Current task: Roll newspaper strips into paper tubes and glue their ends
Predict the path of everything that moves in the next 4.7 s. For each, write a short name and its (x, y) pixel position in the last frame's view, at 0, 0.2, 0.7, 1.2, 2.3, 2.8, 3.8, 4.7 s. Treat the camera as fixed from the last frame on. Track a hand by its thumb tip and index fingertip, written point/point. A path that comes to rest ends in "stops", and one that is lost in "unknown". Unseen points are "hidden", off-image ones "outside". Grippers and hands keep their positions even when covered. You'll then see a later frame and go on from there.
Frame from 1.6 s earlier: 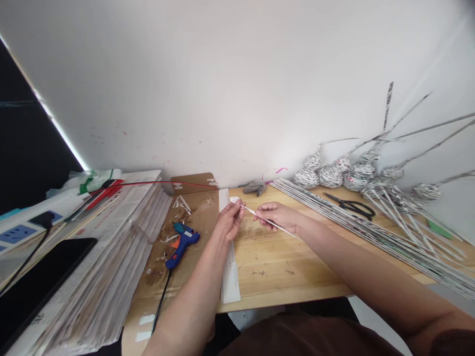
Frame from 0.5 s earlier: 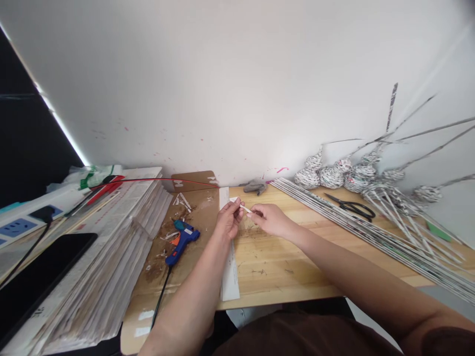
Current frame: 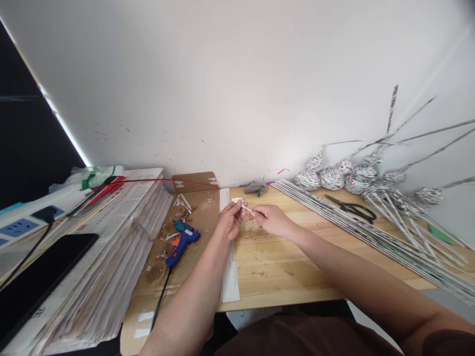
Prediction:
rolled white paper tube: (249, 211) (249, 210) (252, 210) (265, 224) (224, 319) (216, 321) (219, 314) (214, 314)
blue hot glue gun: (185, 239) (185, 239) (185, 239) (185, 239) (181, 236) (185, 231) (215, 260) (214, 264)
left hand: (242, 202)/(241, 201) (240, 201)/(242, 200) (245, 204)/(244, 203) (247, 207)/(246, 205) (150, 306)/(147, 302) (149, 301)/(147, 296) (168, 282)/(172, 265) (167, 283)/(170, 265)
right hand: (252, 213)/(253, 221) (251, 213)/(256, 222) (254, 214)/(257, 223) (259, 218)/(257, 230) (166, 254)/(184, 257) (182, 254)/(193, 245) (214, 291)/(210, 278) (215, 292)/(211, 283)

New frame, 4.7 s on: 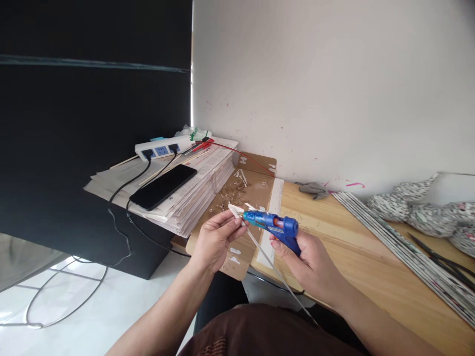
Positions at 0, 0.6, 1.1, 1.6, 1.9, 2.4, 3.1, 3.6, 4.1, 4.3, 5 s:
rolled white paper tube: (267, 259) (266, 259) (259, 269) (257, 274) (258, 268) (265, 245) (280, 258) (281, 251) (288, 251) (294, 257) (296, 258)
blue hot glue gun: (278, 225) (279, 221) (264, 203) (245, 194) (245, 201) stops
left hand: (241, 220)/(241, 211) (237, 219)/(237, 211) (228, 228)/(224, 222) (227, 235)/(223, 229) (228, 229)/(226, 225) (252, 228)/(251, 223) (259, 233)/(259, 228) (263, 232)/(259, 229) (269, 233)/(265, 227) (272, 235)/(268, 228) (278, 239)/(273, 234)
right hand: (275, 244)/(269, 238) (276, 239)/(270, 230) (262, 204)/(259, 215) (242, 192)/(245, 203) (242, 209)/(251, 218) (267, 249)/(272, 255) (282, 254)/(281, 264) (288, 255)/(287, 265) (297, 255)/(293, 267) (300, 254)/(295, 273) (303, 264)/(298, 279)

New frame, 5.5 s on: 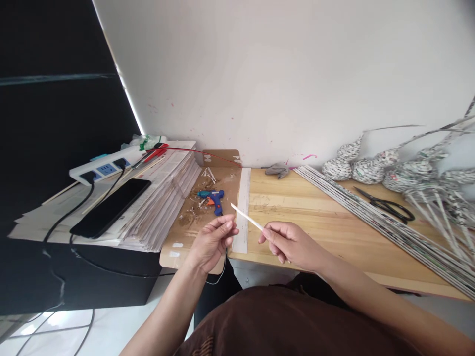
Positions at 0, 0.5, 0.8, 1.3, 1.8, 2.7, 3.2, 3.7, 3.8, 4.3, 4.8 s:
rolled white paper tube: (260, 227) (276, 254) (276, 255) (295, 251) (296, 267) (290, 271) (333, 230) (383, 204) (379, 205) hidden hidden
left hand: (234, 225)/(235, 217) (239, 224)/(240, 223) (238, 223)/(237, 222) (227, 210)/(233, 213) (243, 224)/(248, 221) (241, 236)/(237, 238) (232, 224)/(228, 216) (217, 233)/(224, 225) (215, 234)/(222, 227) (241, 234)/(243, 230) (239, 238)/(240, 222)
right hand: (265, 230)/(263, 244) (264, 240)/(265, 261) (265, 245)/(264, 261) (281, 231)/(276, 249) (284, 249)/(281, 269) (301, 270)/(297, 288) (349, 231)/(339, 234) (369, 195)/(363, 195) (369, 198)/(365, 199) (363, 201)/(365, 199) (351, 202)/(358, 190)

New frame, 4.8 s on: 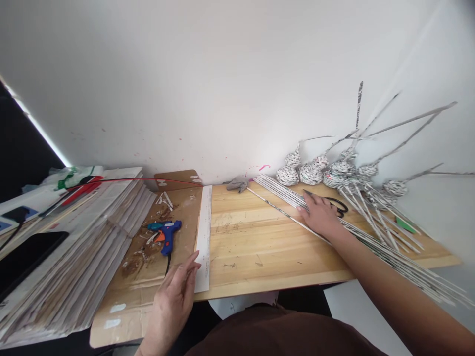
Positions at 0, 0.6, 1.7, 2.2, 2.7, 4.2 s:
left hand: (195, 275)/(196, 255) (189, 279)/(192, 258) (207, 283)/(216, 267) (212, 269)/(226, 255) (227, 268)/(237, 250) (191, 286)/(192, 264)
right hand: (300, 205)/(304, 193) (304, 206)/(306, 210) (292, 206)/(296, 207) (281, 207)/(282, 209) (210, 269)/(218, 276) (206, 274)/(204, 279)

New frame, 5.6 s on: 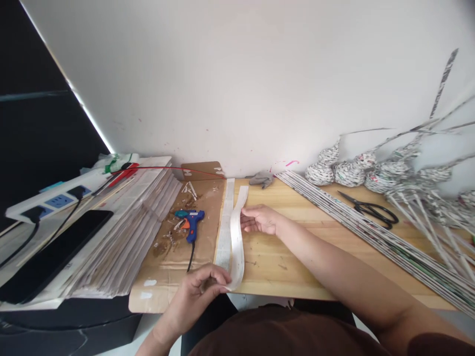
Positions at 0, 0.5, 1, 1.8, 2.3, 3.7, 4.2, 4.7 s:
long white newspaper strip: (236, 229) (241, 230) (247, 245) (244, 239) (246, 243) (201, 233) (129, 266) (226, 254)
left hand: (225, 285)/(225, 287) (241, 286)/(241, 281) (239, 216)/(234, 212) (234, 209)/(230, 198) (243, 217)/(237, 199) (119, 210)/(147, 206) unknown
right hand: (240, 212)/(238, 217) (239, 225)/(241, 227) (239, 226)/(247, 229) (254, 180)/(259, 179) (245, 207)/(246, 215) (245, 267)/(249, 263) outside (265, 293)/(233, 288)

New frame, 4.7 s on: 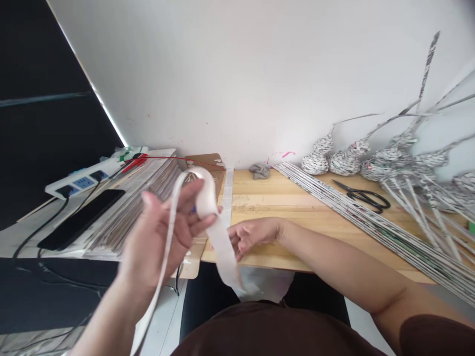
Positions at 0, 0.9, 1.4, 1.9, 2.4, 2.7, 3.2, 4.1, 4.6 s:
long white newspaper strip: (212, 218) (237, 224) (236, 234) (245, 218) (241, 228) (241, 229) (246, 228) (246, 218) (246, 218)
left hand: (144, 191)/(191, 184) (231, 225)/(243, 221) (226, 220)/(238, 219) (236, 242)/(241, 243) (185, 222)/(183, 214) (171, 225)/(174, 215) (226, 193)/(231, 192) (262, 175)/(263, 177) (267, 164)/(260, 167)
right hand: (242, 249)/(219, 250) (240, 196)/(228, 203) (244, 232)/(223, 218) (246, 187)/(239, 196) (241, 193)/(236, 206) (241, 191)/(236, 206) (243, 192)/(238, 205) (250, 185)/(244, 199) (249, 185)/(243, 199)

